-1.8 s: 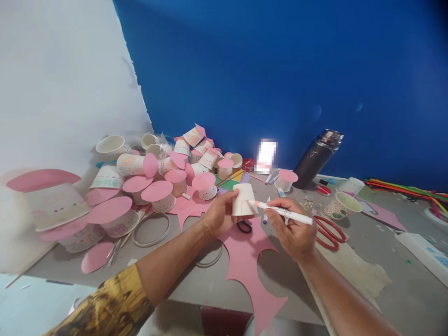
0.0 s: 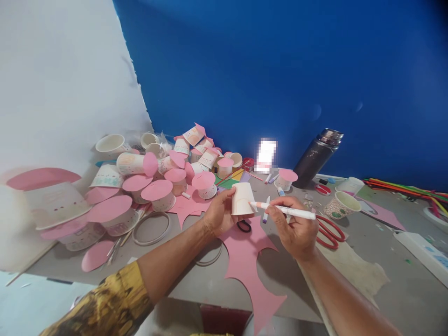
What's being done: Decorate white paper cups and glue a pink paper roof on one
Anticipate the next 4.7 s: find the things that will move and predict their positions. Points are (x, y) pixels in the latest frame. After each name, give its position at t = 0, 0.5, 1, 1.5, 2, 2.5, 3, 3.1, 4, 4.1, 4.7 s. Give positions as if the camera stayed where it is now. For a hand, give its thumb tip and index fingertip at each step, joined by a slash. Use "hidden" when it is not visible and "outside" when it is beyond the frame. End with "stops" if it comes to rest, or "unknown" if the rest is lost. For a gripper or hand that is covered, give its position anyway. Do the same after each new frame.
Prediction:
left hand: (236, 189)/(246, 189) (238, 189)/(249, 189) (238, 190)/(249, 191) (240, 192)/(249, 193) (239, 191)/(249, 192) (239, 190)/(250, 190) (238, 190)/(250, 190) (238, 190)/(250, 190) (241, 193)/(247, 191) (242, 193)/(246, 191) (246, 195)/(244, 196)
right hand: (270, 206)/(270, 209) (274, 206)/(272, 208) (274, 206)/(273, 210) (277, 205)/(275, 211) (275, 206)/(275, 213) (275, 210)/(275, 217) (275, 209)/(275, 216) (276, 208)/(275, 215) (275, 203)/(275, 209) (275, 203)/(274, 210) (269, 208)/(269, 214)

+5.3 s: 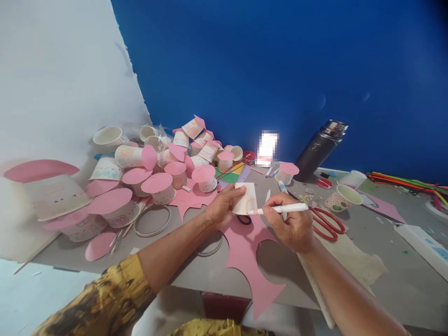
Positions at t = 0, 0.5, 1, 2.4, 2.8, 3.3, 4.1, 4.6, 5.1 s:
white marker with peach tip: (279, 209) (278, 209) (278, 207) (284, 201) (290, 198) (290, 198) (284, 201) (279, 206) (274, 210)
left hand: (247, 188)/(244, 189) (246, 187)/(243, 189) (245, 186)/(245, 188) (244, 186)/(247, 187) (243, 186)/(247, 187) (239, 182)/(248, 185) (240, 183)/(248, 186) (244, 184)/(245, 188) (245, 185)/(245, 188)
right hand: (266, 205)/(267, 212) (265, 204)/(265, 212) (265, 202)/(265, 207) (273, 196)/(273, 202) (276, 195)/(276, 200) (279, 194)/(278, 200) (271, 198)/(271, 202) (264, 204)/(264, 207) (263, 205)/(263, 210)

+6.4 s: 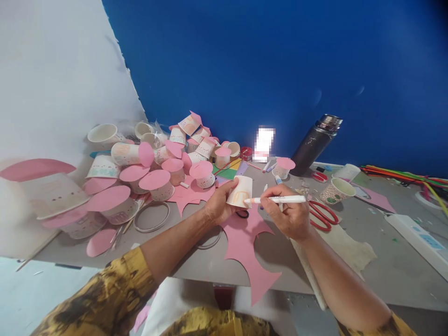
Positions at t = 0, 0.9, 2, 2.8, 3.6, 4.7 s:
white paper cup: (241, 191) (241, 192) (239, 190) (240, 191) (248, 200) (242, 190)
white marker with peach tip: (275, 200) (277, 195) (275, 195) (274, 205) (272, 185) (281, 194)
left hand: (239, 179)/(246, 184) (240, 179)/(244, 184) (236, 178)/(244, 183) (237, 179)/(243, 184) (246, 183)/(254, 189) (239, 180)/(246, 182)
right hand: (264, 197)/(263, 202) (264, 196)/(263, 200) (263, 196)/(262, 197) (264, 203)/(261, 205) (261, 183)/(257, 178) (274, 191)/(269, 191)

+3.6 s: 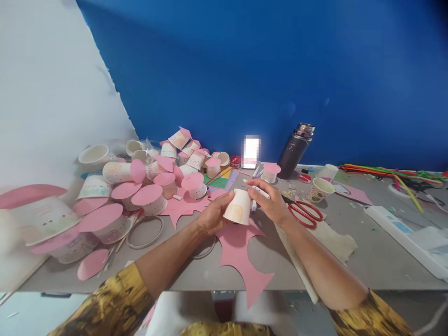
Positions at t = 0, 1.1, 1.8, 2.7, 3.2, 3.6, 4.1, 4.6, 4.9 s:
white paper cup: (239, 206) (232, 197) stops
white marker with peach tip: (259, 190) (265, 198) (264, 196) (266, 195) (265, 194) (267, 194) (266, 197) stops
left hand: (235, 191)/(244, 195) (229, 188)/(236, 189) stops
right hand: (248, 189)/(246, 185) (258, 195)/(255, 196) (254, 195)/(252, 195) (258, 195)/(254, 195) (259, 192)/(256, 194) (260, 191)/(256, 193) (260, 195)/(256, 199) (254, 200)/(250, 201) (257, 196)/(254, 200)

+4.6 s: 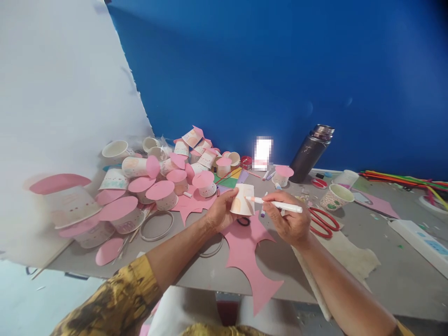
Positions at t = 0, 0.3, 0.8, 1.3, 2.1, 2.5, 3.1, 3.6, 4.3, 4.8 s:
white paper cup: (244, 200) (243, 199) (243, 198) (244, 200) (244, 200) (244, 200) (250, 209) (263, 185) (253, 193) (231, 184)
white marker with peach tip: (277, 204) (278, 202) (285, 198) (278, 201) (281, 198) (280, 201) (272, 193) (292, 182) (280, 181) (283, 208)
left hand: (238, 189)/(247, 190) (238, 188)/(247, 190) (237, 187)/(248, 188) (239, 190)/(248, 190) (239, 189)/(249, 191) (239, 189)/(247, 191) (257, 203)/(254, 199) (249, 196)/(251, 198) (237, 186)/(248, 182) (218, 192)/(224, 176)
right hand: (266, 202)/(262, 203) (270, 199)/(266, 202) (276, 195)/(273, 197) (270, 199)/(267, 201) (274, 195)/(271, 198) (274, 197)/(271, 201) (257, 196)/(259, 187) (280, 178)/(281, 173) (271, 186)/(271, 173) (279, 213)/(266, 195)

